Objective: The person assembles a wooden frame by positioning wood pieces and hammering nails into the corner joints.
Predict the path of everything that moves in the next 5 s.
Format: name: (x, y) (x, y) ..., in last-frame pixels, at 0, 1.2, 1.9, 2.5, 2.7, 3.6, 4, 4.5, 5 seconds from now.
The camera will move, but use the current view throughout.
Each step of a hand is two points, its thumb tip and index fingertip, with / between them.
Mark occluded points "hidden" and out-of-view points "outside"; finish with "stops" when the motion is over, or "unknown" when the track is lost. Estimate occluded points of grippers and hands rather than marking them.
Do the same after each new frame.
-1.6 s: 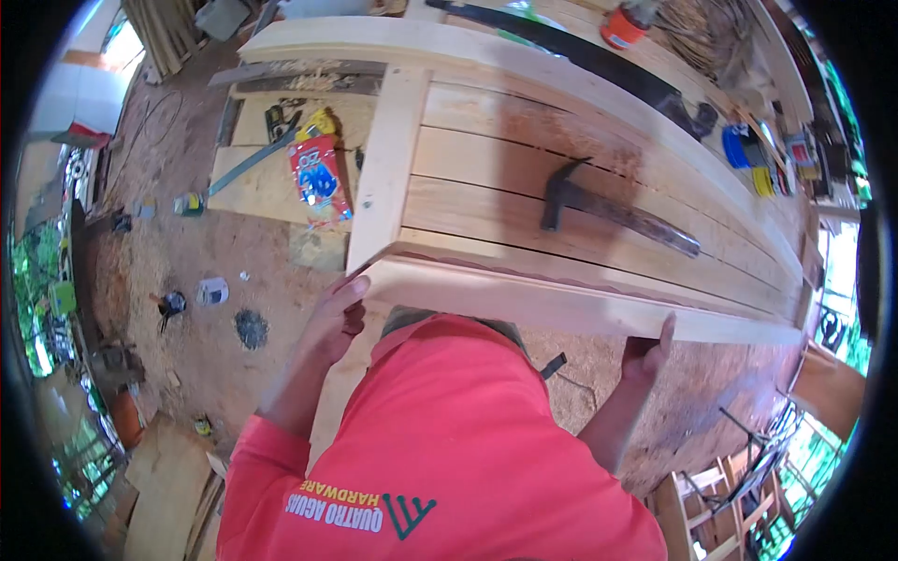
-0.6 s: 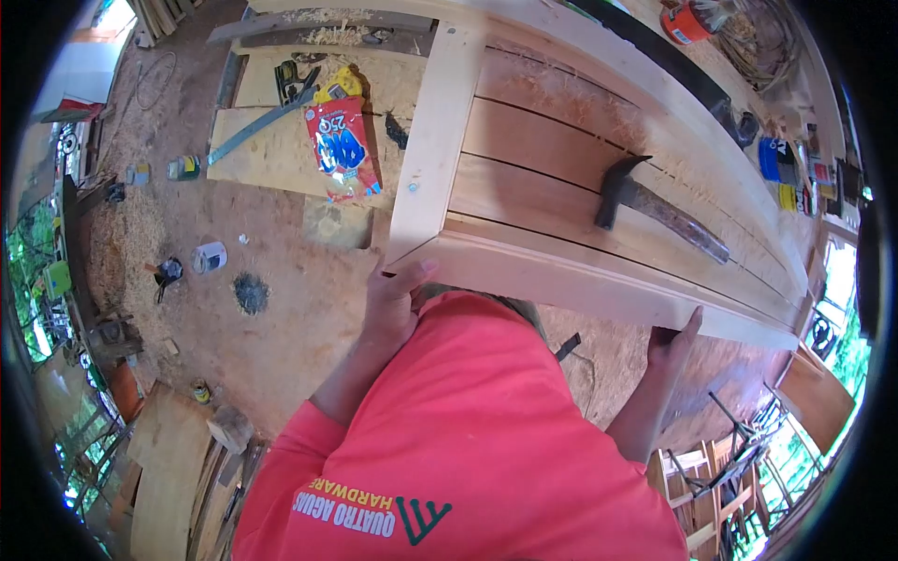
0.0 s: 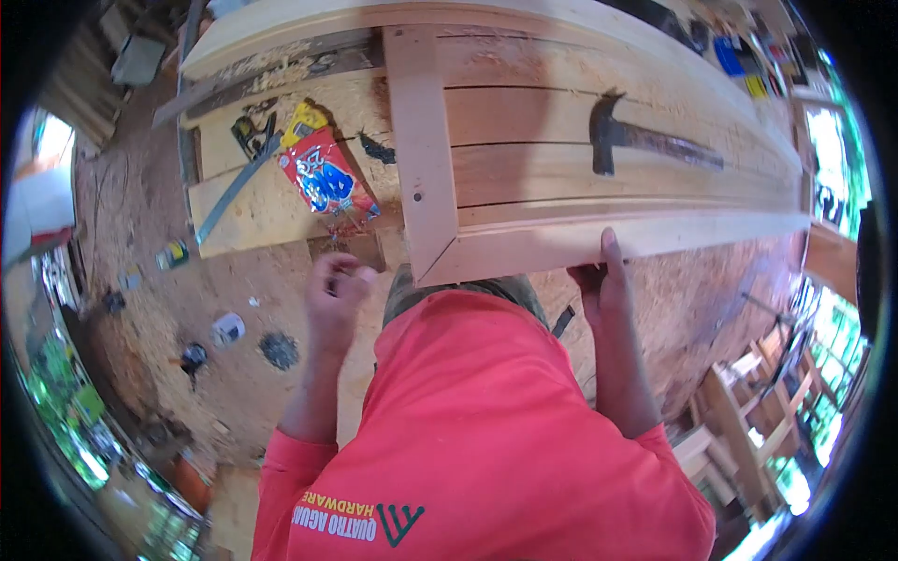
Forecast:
claw hammer with wooden handle: (641, 139) (712, 134) (487, 310) (478, 318) (476, 318) (470, 334) (489, 352) (480, 374) (465, 366)
long mitered wooden plank: (624, 238) (634, 231) (589, 223) (593, 237) (582, 238) (593, 235) stops
bunch of dark nails: (335, 244) hidden hidden hidden hidden hidden hidden (504, 321) (500, 313)
left hand: (380, 278)/(368, 260) (551, 277)/(575, 227) (551, 273)/(566, 226) (522, 138)/(523, 137) (523, 160)/(526, 170) (486, 312)/(497, 309) (485, 330)/(502, 333) (479, 331)/(487, 326) (482, 320)/(487, 323)
right hand: (610, 233)/(594, 227) (720, 158)/(720, 148) (459, 286)/(451, 282) (464, 285)/(456, 284) (464, 285)/(460, 283) (466, 312)/(474, 304) (483, 325)/(486, 322) (472, 351)/(465, 356) (458, 349)/(456, 348)

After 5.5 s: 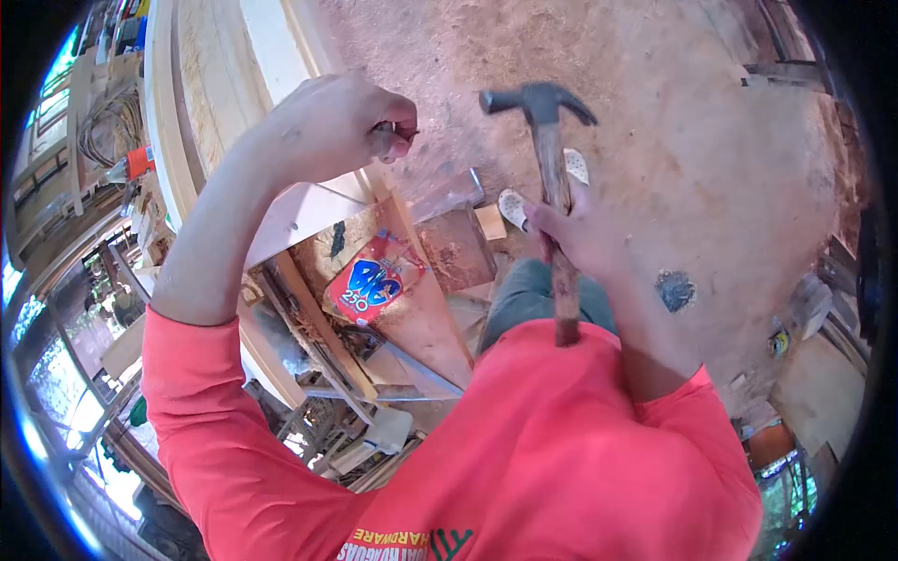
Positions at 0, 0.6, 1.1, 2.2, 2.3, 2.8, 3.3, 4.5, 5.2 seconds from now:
claw hammer with wooden handle: (553, 175) (540, 196) (511, 196) (444, 153) (435, 153) (430, 153) (532, 146) (604, 169) (588, 168)
long mitered wooden plank: (285, 42) (285, 42) (285, 42) (285, 42) (285, 42) (289, 62) stops
thin metal nail: (410, 133) (408, 157) (400, 166) (391, 174) stops
bunch of dark nails: (383, 128) (372, 134) (372, 134) (363, 100) (365, 99) hidden hidden hidden hidden
left hand: (388, 149)/(389, 137) (388, 163)/(387, 154) (379, 161)/(382, 153) (409, 109)/(388, 112) (406, 101)/(390, 101) (332, 71)/(267, 84) (327, 74)/(267, 86) stops
right hand: (528, 204)/(541, 202) (523, 238)/(530, 228) (506, 243)/(515, 219) (392, 193)/(421, 169) (386, 197)/(418, 169) (382, 198)/(408, 170) (505, 183)/(512, 177) (554, 203)/(546, 192) (541, 206)/(544, 199)

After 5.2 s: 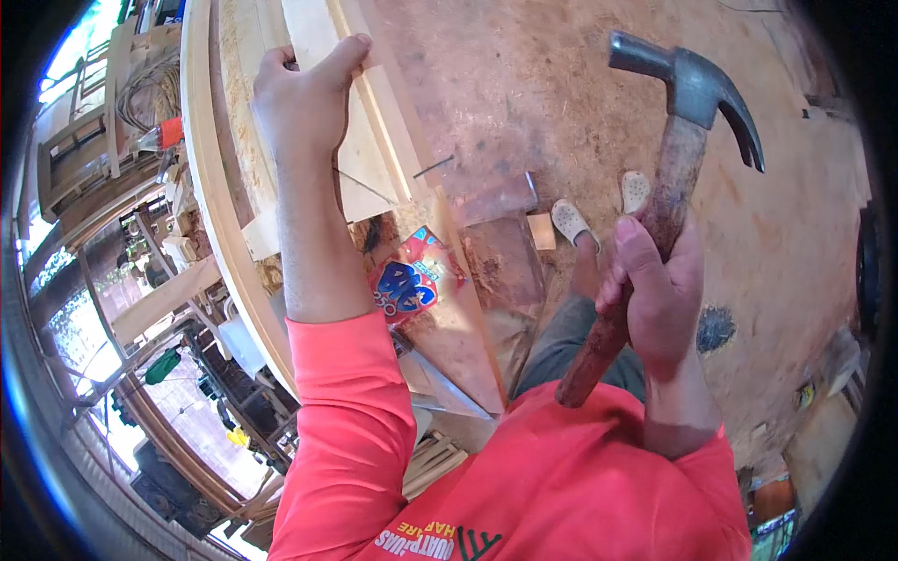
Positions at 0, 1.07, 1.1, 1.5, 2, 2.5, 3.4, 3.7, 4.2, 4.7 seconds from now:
claw hammer with wooden handle: (672, 189) (623, 194) (660, 200) (689, 196) (658, 206) (553, 224) (711, 220) (610, 218) (549, 57) (497, 70)
right hand: (612, 230)/(615, 221) (585, 248)/(586, 234) (596, 244)/(596, 227) (625, 229)/(626, 226) (598, 241)/(590, 240) (552, 269)/(560, 250) (616, 239)/(613, 243) (580, 259)/(584, 252) (587, 113)/(612, 89) (567, 65)/(555, 44)

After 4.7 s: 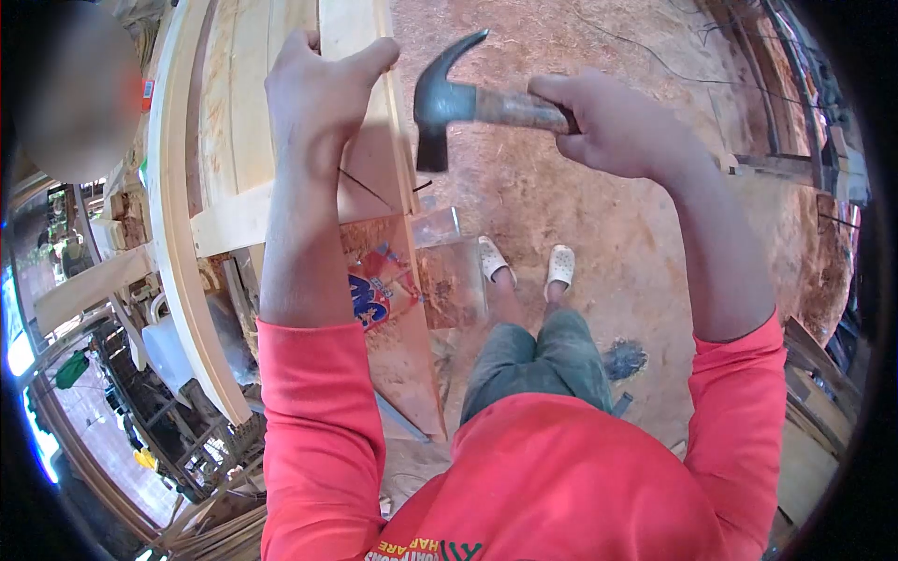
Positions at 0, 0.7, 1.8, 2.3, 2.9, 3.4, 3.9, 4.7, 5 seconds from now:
claw hammer with wooden handle: (508, 109) (585, 232) (624, 228) (618, 245) (556, 227) (603, 252) (482, 251) (477, 253) (634, 215)
long mitered wooden plank: (354, 28) (355, 4) (362, 22) (363, 22) (365, 18) (361, 20) (357, 20) (352, 15) (359, 6)
left hand: (388, 50)/(324, 49) (389, 16)/(327, 29) (391, 18)/(354, 33) (391, 18)/(353, 32) (388, 18)/(355, 31) (385, 17)/(351, 33) (382, 18)/(348, 31) (386, 21)/(343, 29) (371, 9)/(306, 33)
right hand: (567, 119)/(562, 101) (560, 253)/(559, 235) (575, 254)/(571, 229) (557, 263)/(558, 236) (527, 269)/(531, 250) (510, 273)/(520, 249) (485, 281)/(492, 262) (464, 293)/(479, 264) (605, 230)/(616, 211)

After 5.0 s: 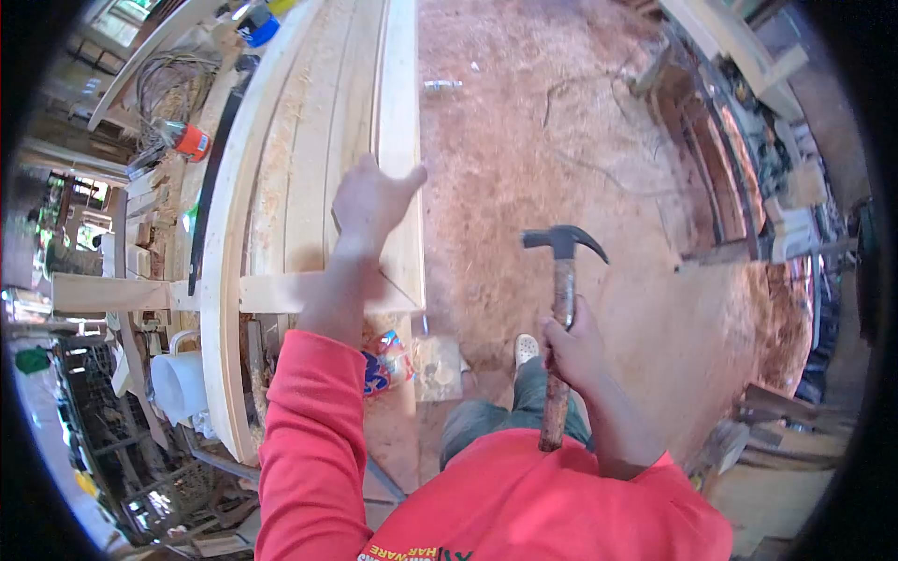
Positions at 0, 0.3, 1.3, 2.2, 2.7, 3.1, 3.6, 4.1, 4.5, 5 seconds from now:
claw hammer with wooden handle: (564, 309) (625, 232) outside outside outside outside outside outside outside outside
left hand: (421, 170)/(371, 169) (423, 162)/(374, 159) outside outside outside outside outside outside outside outside
right hand: (546, 319)/(553, 308) (611, 241)/(616, 225) outside outside outside outside outside stops

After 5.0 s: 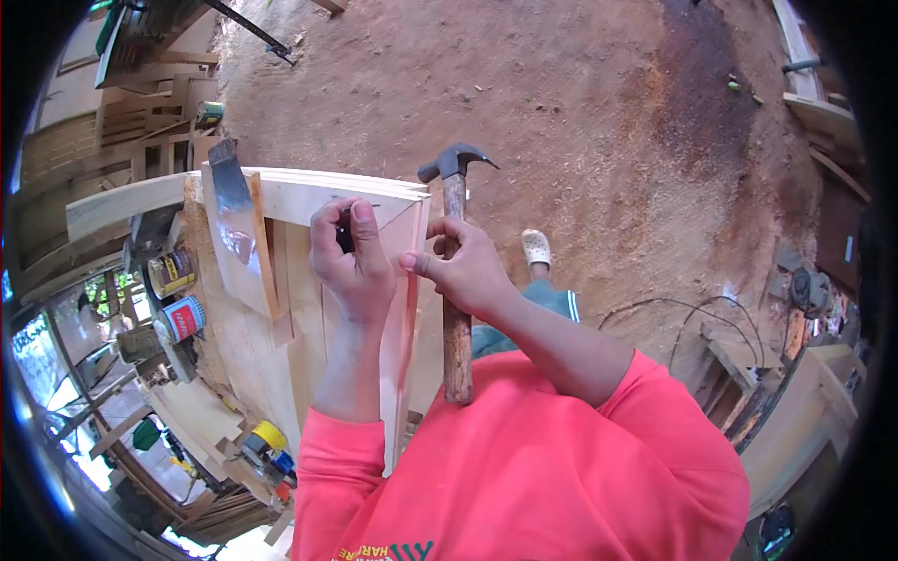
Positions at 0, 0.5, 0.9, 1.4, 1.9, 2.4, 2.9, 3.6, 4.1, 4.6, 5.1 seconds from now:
claw hammer with wooden handle: (455, 245) (451, 241) (444, 291) (458, 450) (477, 507) (519, 525) (450, 549) (407, 552) (406, 550) (408, 550) (412, 554)
long mitered wooden plank: (398, 323) (398, 323) (398, 323) (398, 323) (398, 323) (398, 323) (386, 540) stops
thin metal nail: (370, 205) (364, 223) hidden hidden hidden hidden hidden hidden hidden hidden hidden
bunch of dark nails: (345, 236) (334, 241) (338, 441) (350, 516) hidden hidden hidden hidden hidden hidden hidden
left hand: (359, 206)/(358, 204) (336, 214)/(346, 217) (281, 422)/(294, 429) (335, 511)/(345, 513) (357, 549)/(365, 545) outside (396, 544)/(375, 533) (394, 544)/(384, 538) stops
right hand: (402, 263)/(424, 248) (403, 263)/(425, 245) (404, 260)/(423, 259) (428, 447)/(451, 422) (461, 505)/(466, 501) (508, 520)/(509, 520) (447, 548)/(449, 548) (401, 553)/(403, 551) stops

